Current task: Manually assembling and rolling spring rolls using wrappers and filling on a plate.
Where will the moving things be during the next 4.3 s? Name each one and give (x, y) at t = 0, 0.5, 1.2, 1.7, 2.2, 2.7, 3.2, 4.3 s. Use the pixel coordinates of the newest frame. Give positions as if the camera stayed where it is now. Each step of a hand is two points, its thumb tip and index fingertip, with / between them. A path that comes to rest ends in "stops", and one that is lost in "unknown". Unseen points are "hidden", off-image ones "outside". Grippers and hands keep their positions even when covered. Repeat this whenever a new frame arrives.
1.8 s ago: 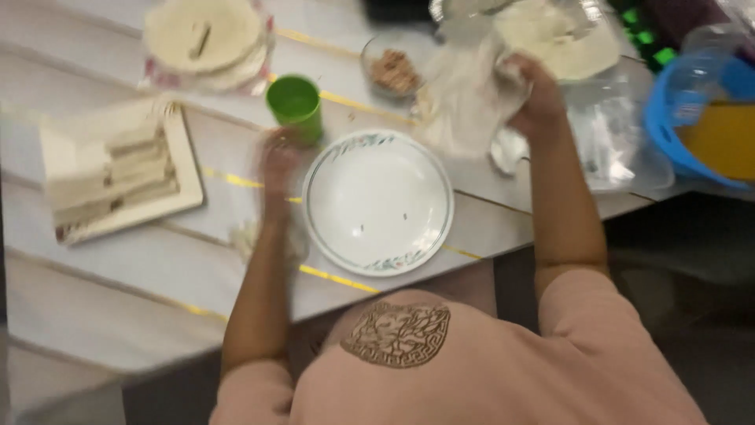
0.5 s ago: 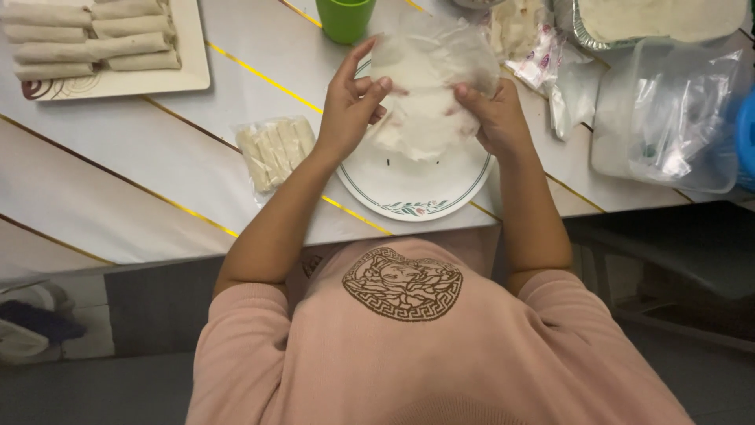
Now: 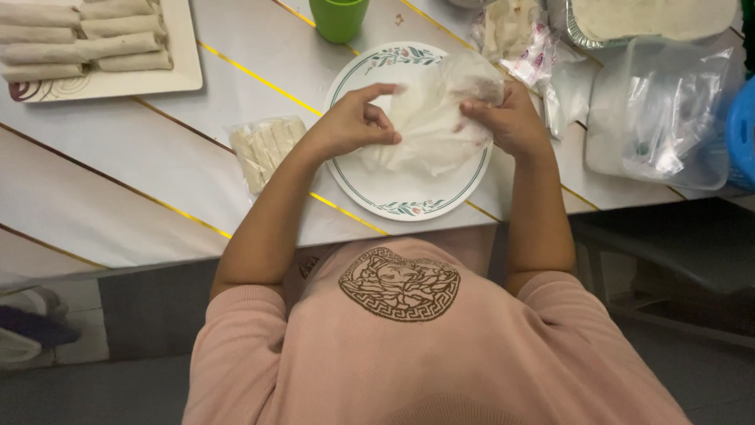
thin white spring roll wrapper: (434, 116) (436, 105) (406, 107) (405, 127) stops
left hand: (401, 140)/(405, 92) (375, 128)/(383, 88) (344, 94)/(382, 80) (377, 137)/(382, 110) (380, 132)/(379, 104) (366, 113)/(367, 94) (361, 105)/(362, 91) (359, 104)/(360, 90)
right hand: (462, 107)/(459, 104) (461, 97)/(456, 106) (441, 139)/(438, 119) (434, 140)/(428, 122) outside outside outside outside

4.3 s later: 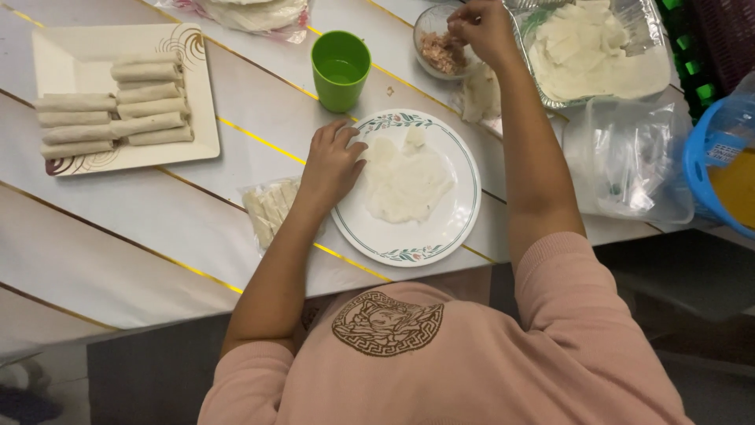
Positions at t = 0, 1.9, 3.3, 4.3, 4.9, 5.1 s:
left hand: (359, 161)/(360, 149) (372, 186)/(375, 166) (379, 202)/(385, 182) (401, 197)/(396, 189) (403, 196)/(392, 196) (403, 197)/(395, 196)
right hand: (450, 26)/(451, 24) (427, 126)/(432, 126) (410, 196)/(397, 185) (403, 201)/(401, 191) (408, 199)/(407, 193) (411, 196)/(409, 181)

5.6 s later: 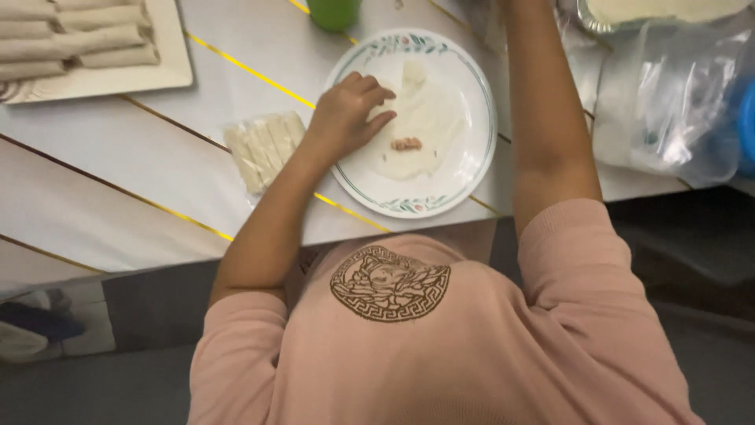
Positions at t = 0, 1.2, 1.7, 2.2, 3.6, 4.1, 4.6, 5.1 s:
left hand: (392, 113)/(390, 100) (409, 142)/(393, 143) (408, 144)/(399, 144) (411, 145)/(400, 140) (424, 142)/(406, 130) (407, 146)/(399, 146) (407, 151)/(402, 139) (416, 144)/(409, 138)
right hand: (461, 29)/(473, 18) (414, 149)/(416, 142) (418, 148)/(416, 142) (417, 151)/(412, 128) (431, 148)/(424, 125) (419, 148)/(414, 142) (419, 156)/(415, 124) (419, 148)/(416, 139)

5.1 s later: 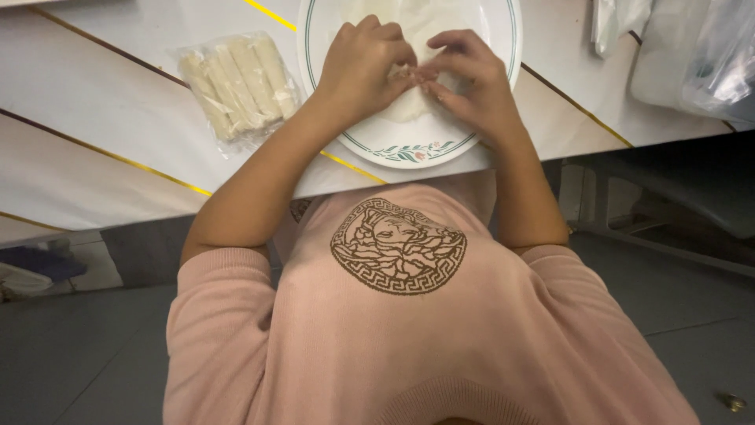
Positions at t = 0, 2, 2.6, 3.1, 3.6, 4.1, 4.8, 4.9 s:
thin white spring roll wrapper: (415, 54) (400, 49) (417, 55) (417, 52) (420, 49) (420, 49) (423, 53) (424, 58)
left hand: (418, 75)/(410, 67) outside/(335, 14) (385, 67)/(392, 50) (400, 40)/(414, 12) (382, 40)/(381, 7) (393, 44)/(396, 16) (390, 61)/(387, 29) (391, 62)/(387, 28)
right hand: (422, 82)/(418, 70) (380, 80)/(360, 68) (439, 67)/(435, 43) (406, 82)/(403, 60) (405, 95)/(402, 59) (401, 102)/(399, 67) (420, 105)/(416, 90) (452, 69)/(452, 51)

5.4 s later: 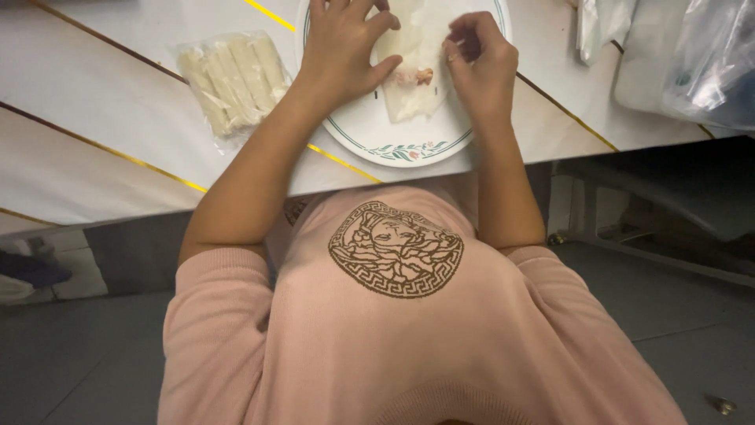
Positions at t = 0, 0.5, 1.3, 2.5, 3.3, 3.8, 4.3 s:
thin white spring roll wrapper: (418, 59) (416, 56) (402, 58) (408, 58) (401, 56) (401, 56) (399, 49)
left hand: (396, 62)/(391, 29) (396, 70)/(387, 35) (390, 47)/(391, 42) (397, 60)/(399, 58) (389, 62)/(402, 40) (391, 65)/(406, 37) (389, 63)/(403, 34)
right hand: (451, 43)/(455, 30) (447, 39)/(455, 41) (457, 52)/(453, 39) (436, 21)/(426, 12) outside unknown

